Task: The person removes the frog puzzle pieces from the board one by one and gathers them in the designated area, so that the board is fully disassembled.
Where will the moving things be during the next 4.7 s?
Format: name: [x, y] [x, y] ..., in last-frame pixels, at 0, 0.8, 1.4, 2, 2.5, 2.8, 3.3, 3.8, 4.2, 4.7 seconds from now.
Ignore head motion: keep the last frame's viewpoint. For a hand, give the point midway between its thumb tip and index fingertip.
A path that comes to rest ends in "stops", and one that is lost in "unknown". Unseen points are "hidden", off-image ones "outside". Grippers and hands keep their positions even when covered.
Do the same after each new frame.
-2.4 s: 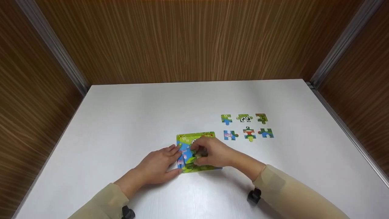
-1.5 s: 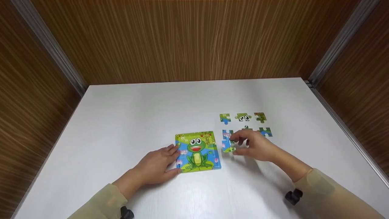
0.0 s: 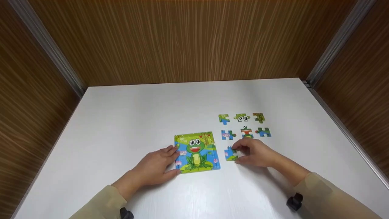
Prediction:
right hand: [238, 154] [237, 154] [237, 154] [237, 153] [228, 147] [214, 150] [206, 157] stops

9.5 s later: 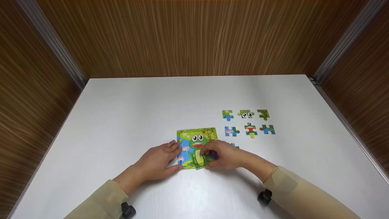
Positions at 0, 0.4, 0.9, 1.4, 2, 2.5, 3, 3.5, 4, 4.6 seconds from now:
green puzzle piece with frog's belly: [199, 159] [201, 157] [211, 148] [238, 142] [252, 144] [256, 148] stops
right hand: [207, 159] [207, 157] [217, 147] [244, 141] [259, 144] [263, 147] [262, 149] [262, 150] [261, 149] [262, 146]

